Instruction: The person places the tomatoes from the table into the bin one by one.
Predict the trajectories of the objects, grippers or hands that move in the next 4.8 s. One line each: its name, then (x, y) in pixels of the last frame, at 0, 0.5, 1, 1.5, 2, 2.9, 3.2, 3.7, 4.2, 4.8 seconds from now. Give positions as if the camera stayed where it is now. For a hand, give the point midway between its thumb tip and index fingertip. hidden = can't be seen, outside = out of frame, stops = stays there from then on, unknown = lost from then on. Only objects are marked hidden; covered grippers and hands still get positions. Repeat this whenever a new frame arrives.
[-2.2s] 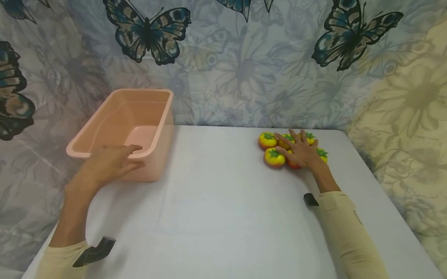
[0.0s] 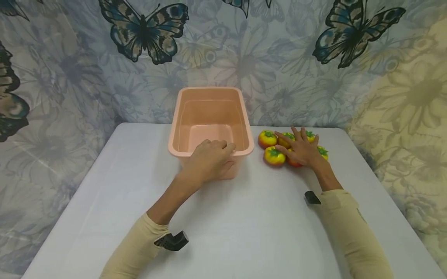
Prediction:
yellow-red tomato: (322, 155) (322, 155) (322, 155) (322, 155) (322, 155) (322, 155) (319, 157) (321, 155) (327, 147) (323, 138)
left hand: (236, 156) (227, 159) (229, 151) (189, 123) (190, 127) (190, 137) stops

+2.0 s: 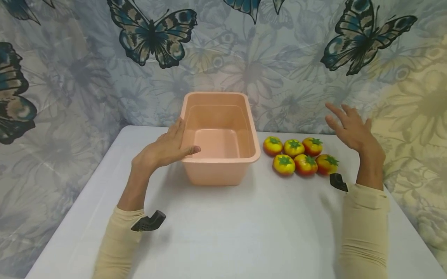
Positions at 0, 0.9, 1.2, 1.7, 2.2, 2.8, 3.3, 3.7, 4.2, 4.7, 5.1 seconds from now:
yellow-red tomato: (327, 164) (327, 164) (327, 164) (328, 163) (335, 154) (331, 145) (330, 139) (325, 130) (307, 117) (295, 118) (271, 123)
left hand: (196, 132) (195, 141) stops
right hand: (335, 110) (333, 148) (334, 161) (334, 164) (341, 156) (335, 145) (336, 135) (333, 123) (314, 111) (299, 113) (274, 120)

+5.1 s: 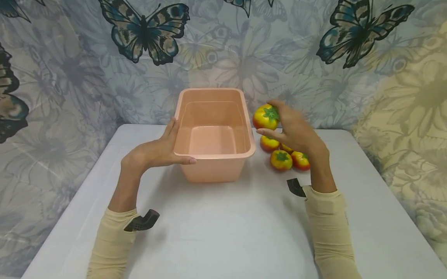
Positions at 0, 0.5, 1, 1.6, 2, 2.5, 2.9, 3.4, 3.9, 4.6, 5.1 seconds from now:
yellow-red tomato: (266, 119) (239, 129) (226, 153) hidden hidden hidden hidden hidden hidden hidden hidden
right hand: (269, 115) (243, 125) (241, 129) (256, 123) (286, 118) (308, 120) (314, 130) (313, 149) (311, 160) (312, 163) (311, 166)

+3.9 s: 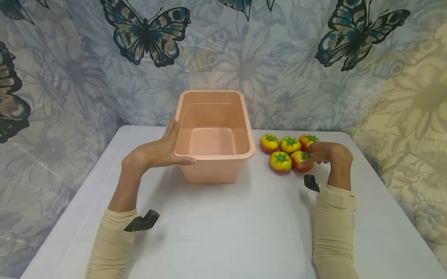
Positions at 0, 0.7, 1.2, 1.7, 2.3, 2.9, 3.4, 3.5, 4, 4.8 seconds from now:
yellow-red tomato: (302, 161) (302, 161) (301, 161) (308, 154) (302, 125) (304, 112) (299, 111) (299, 111) (292, 111) (285, 109)
right hand: (310, 161) (311, 164) (310, 167) (317, 154) (311, 126) (311, 110) (308, 108) (309, 107) (304, 106) (294, 108)

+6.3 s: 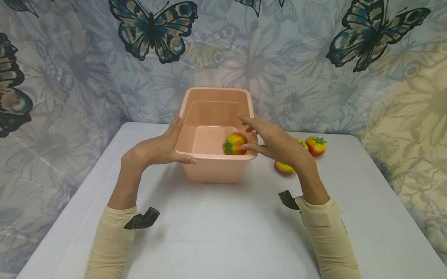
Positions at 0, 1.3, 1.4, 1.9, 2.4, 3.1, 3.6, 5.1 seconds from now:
yellow-red tomato: (285, 166) (285, 166) (285, 166) (285, 166) (286, 163) (286, 163) (284, 162) (276, 120)
right hand: (247, 134) (296, 140) (299, 146) (305, 166) (298, 168) (299, 167) (295, 166) (283, 116)

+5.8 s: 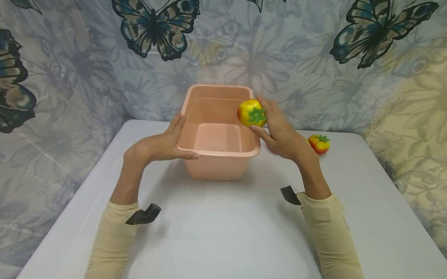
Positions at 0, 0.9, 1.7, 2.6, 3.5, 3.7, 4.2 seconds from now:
yellow-red tomato: (251, 114) (219, 134) stops
right hand: (260, 111) (258, 116) (303, 106) (338, 108) (335, 125) (334, 129) (333, 132)

